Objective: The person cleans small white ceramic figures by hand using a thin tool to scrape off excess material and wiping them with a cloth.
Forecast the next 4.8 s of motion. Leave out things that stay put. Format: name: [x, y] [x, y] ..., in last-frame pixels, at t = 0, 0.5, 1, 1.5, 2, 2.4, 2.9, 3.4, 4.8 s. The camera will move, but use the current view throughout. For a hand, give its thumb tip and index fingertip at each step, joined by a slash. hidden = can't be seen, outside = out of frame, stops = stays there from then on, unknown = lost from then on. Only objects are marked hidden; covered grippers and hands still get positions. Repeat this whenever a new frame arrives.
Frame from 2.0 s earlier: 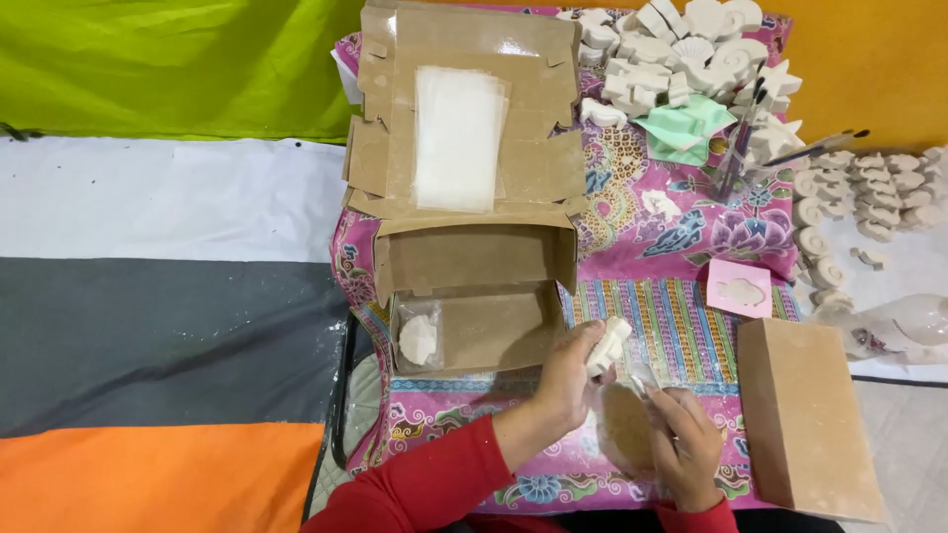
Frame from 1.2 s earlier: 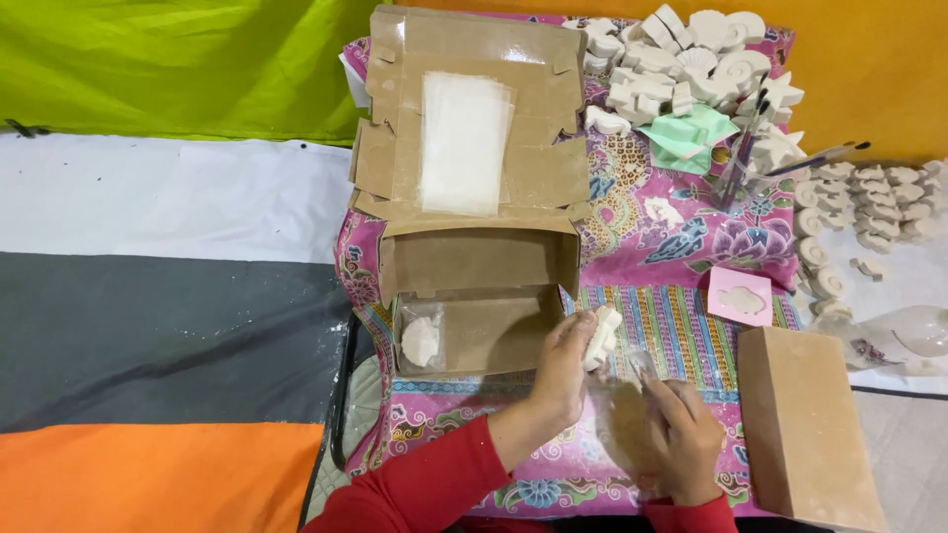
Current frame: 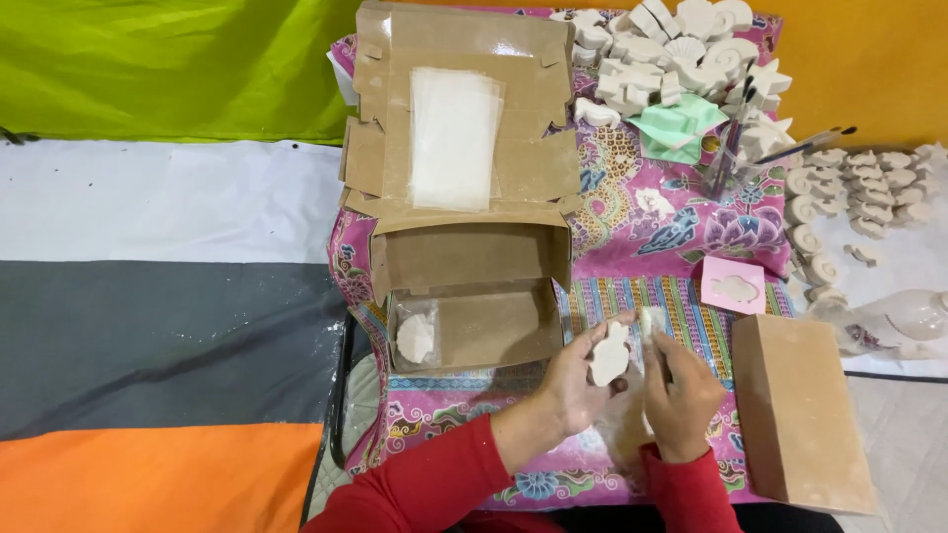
thin grey scraping tool: [649, 338] [596, 363] [631, 333] [628, 348] [627, 360] [626, 357] [637, 330] [622, 343] [610, 364]
left hand: [603, 325]/[633, 315] [600, 325]/[625, 309] [600, 330]/[624, 323] [597, 334]/[611, 332] [598, 343]/[602, 350] [598, 337]/[612, 337] [590, 321]/[614, 320] [594, 327]/[610, 334] [604, 324]/[624, 321]
right hand: [647, 344]/[654, 333] [594, 378]/[595, 370] [629, 349]/[632, 336] [630, 363]/[637, 338] [640, 374]/[634, 353] [636, 371]/[637, 351] [640, 355]/[640, 332] [628, 365]/[632, 345] [612, 387]/[615, 373]

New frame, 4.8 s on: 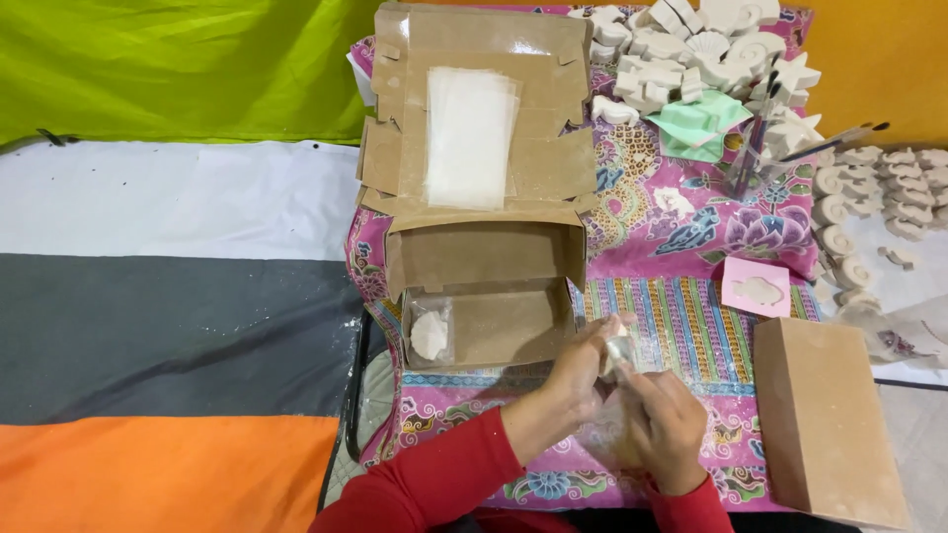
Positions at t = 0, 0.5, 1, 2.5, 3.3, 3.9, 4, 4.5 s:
thin grey scraping tool: [621, 360] [631, 368] [637, 357] [658, 369] [625, 362] [655, 338] [608, 364] [638, 357]
right hand: [623, 384]/[626, 369] [635, 379]/[632, 370] [641, 375]/[641, 362] [653, 384]/[658, 371] [620, 370]/[622, 361] [651, 355]/[658, 341] [614, 380]/[611, 373] [638, 375]/[643, 360]

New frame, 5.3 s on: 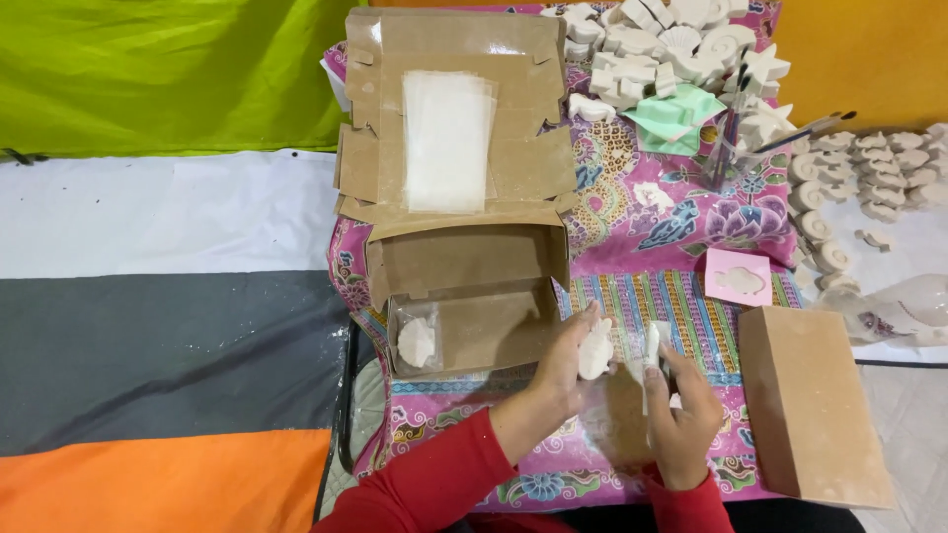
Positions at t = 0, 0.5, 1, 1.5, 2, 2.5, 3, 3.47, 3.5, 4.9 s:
white fish-shaped ceramic figure: [595, 351] [604, 357] [601, 362] [604, 365] [603, 366] [603, 366] [605, 365] [613, 369] [613, 369] [622, 356]
thin grey scraping tool: [656, 345] [652, 331] [618, 346] [616, 345] [618, 340] [623, 341] [624, 340] [649, 334] [649, 334] [667, 365]
left hand: [598, 309]/[605, 312] [603, 312]/[619, 329] [595, 310]/[612, 331] [600, 315]/[615, 315] [600, 317]/[610, 332] [599, 331]/[609, 325] [605, 316]/[613, 332] [630, 376]/[626, 349] [627, 378]/[626, 353] [631, 372]/[622, 342]
right hand: [654, 369]/[657, 350] [653, 356]/[653, 337] [637, 363]/[625, 349] [637, 359]/[627, 345] [637, 353]/[628, 341] [643, 352]/[632, 338] [651, 352]/[632, 339] [664, 352]/[656, 339] [663, 353]/[655, 341] [683, 390]/[670, 371]

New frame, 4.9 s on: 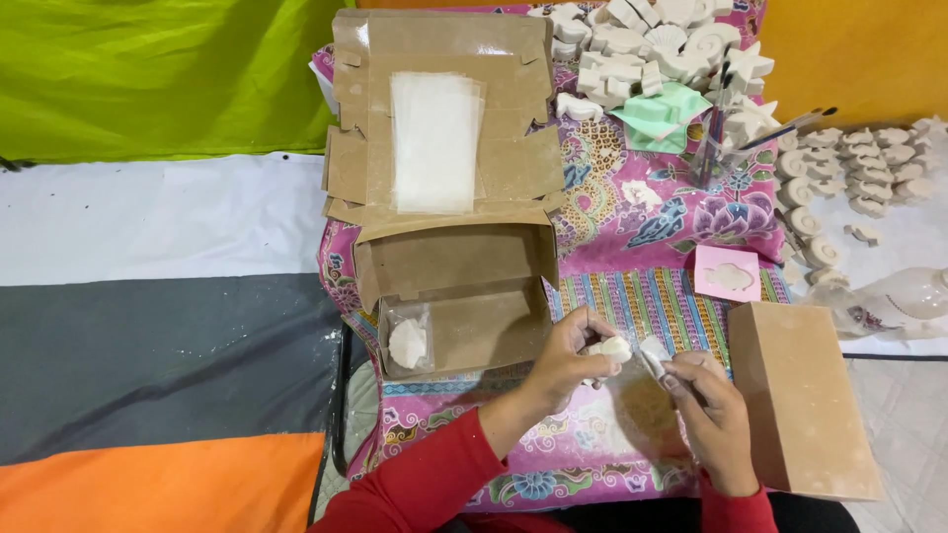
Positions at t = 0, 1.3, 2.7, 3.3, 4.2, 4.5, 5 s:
white fish-shaped ceramic figure: [609, 351] [595, 349] [576, 340] [582, 345] [589, 360] [590, 365] [594, 368]
thin grey scraping tool: [655, 360] [631, 337] [601, 360] [601, 353] [607, 346] [610, 341] [614, 356]
left hand: [618, 367]/[609, 337] [592, 317]/[605, 328] [568, 297]/[581, 310] [579, 307]/[590, 314] [596, 319]/[618, 317] [609, 326]/[623, 328] [602, 325]/[624, 336]
right hand: [670, 384]/[658, 366] [630, 351]/[631, 328] [601, 373]/[605, 361] [610, 366]/[606, 352] [619, 366]/[611, 348] [621, 360]/[614, 344] [632, 372]/[617, 359]

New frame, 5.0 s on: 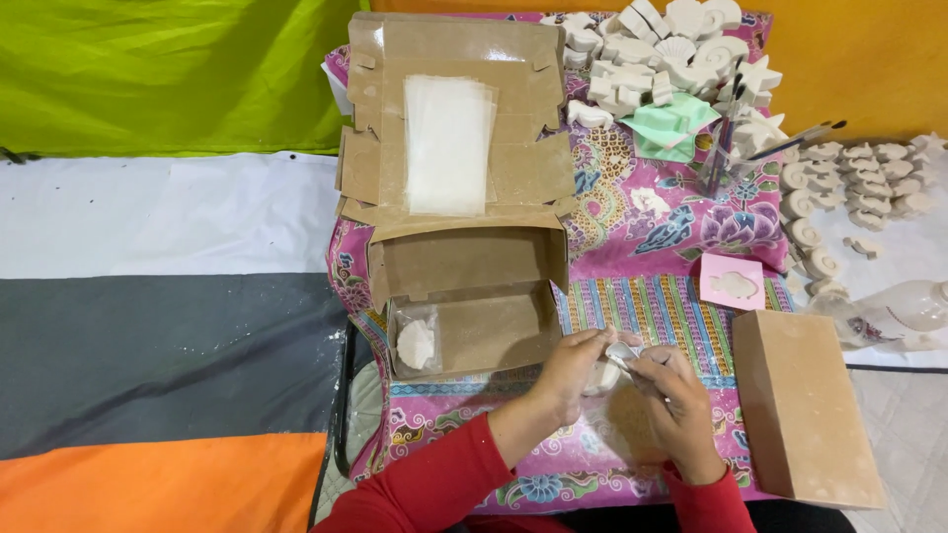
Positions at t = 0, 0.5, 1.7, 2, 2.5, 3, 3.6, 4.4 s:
thin grey scraping tool: [624, 360] [636, 367] [635, 370] [637, 362] [628, 360] [650, 338] [614, 347] [634, 341]
left hand: [613, 329]/[634, 340] [613, 327]/[626, 338] [616, 332]/[625, 334] [617, 330]/[626, 331] [611, 325]/[615, 327] [610, 324]/[615, 328] [600, 323]/[597, 329] [621, 369]/[616, 342]
right hand: [641, 376]/[627, 363] [645, 382]/[634, 370] [643, 380]/[643, 366] [644, 375]/[647, 356] [631, 375]/[635, 360] [646, 343]/[648, 333] [619, 359]/[625, 345] [645, 357]/[642, 336]

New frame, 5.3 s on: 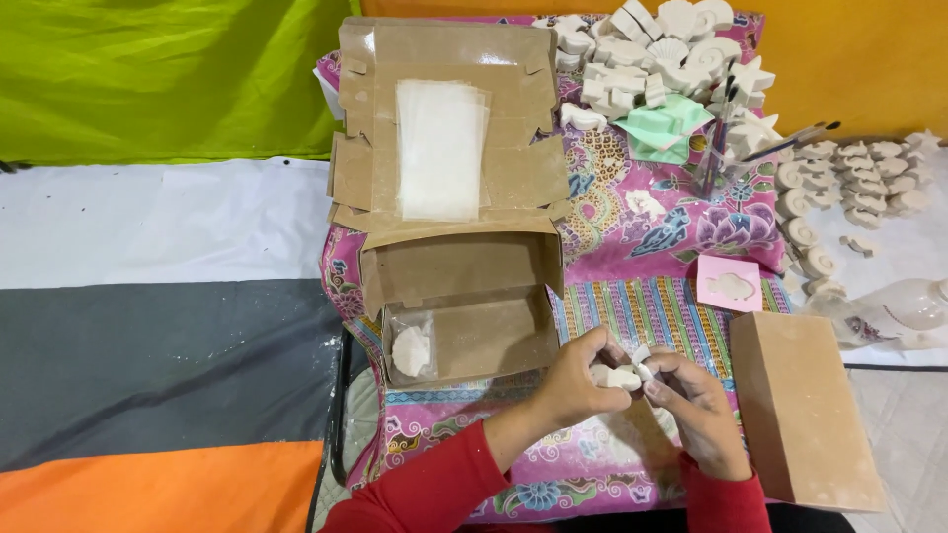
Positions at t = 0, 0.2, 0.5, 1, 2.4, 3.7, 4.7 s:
white fish-shaped ceramic figure: [616, 378] [616, 378] [612, 374] [608, 370] [587, 365] [590, 365] [600, 344]
thin grey scraping tool: [643, 366] [642, 368] [648, 373] [645, 371] [608, 349] [627, 341] [615, 369]
left hand: [626, 397]/[617, 368] [624, 396]/[615, 368] [623, 392]/[617, 366] [616, 385]/[611, 361] [587, 337]/[595, 329] [593, 341]/[599, 339] [602, 351]/[602, 331]
right hand: [648, 387]/[641, 372] [647, 386]/[639, 378] [654, 391]/[646, 386] [652, 389]/[644, 377] [616, 366]/[615, 353] [636, 352]/[634, 345] [637, 389]/[629, 377]

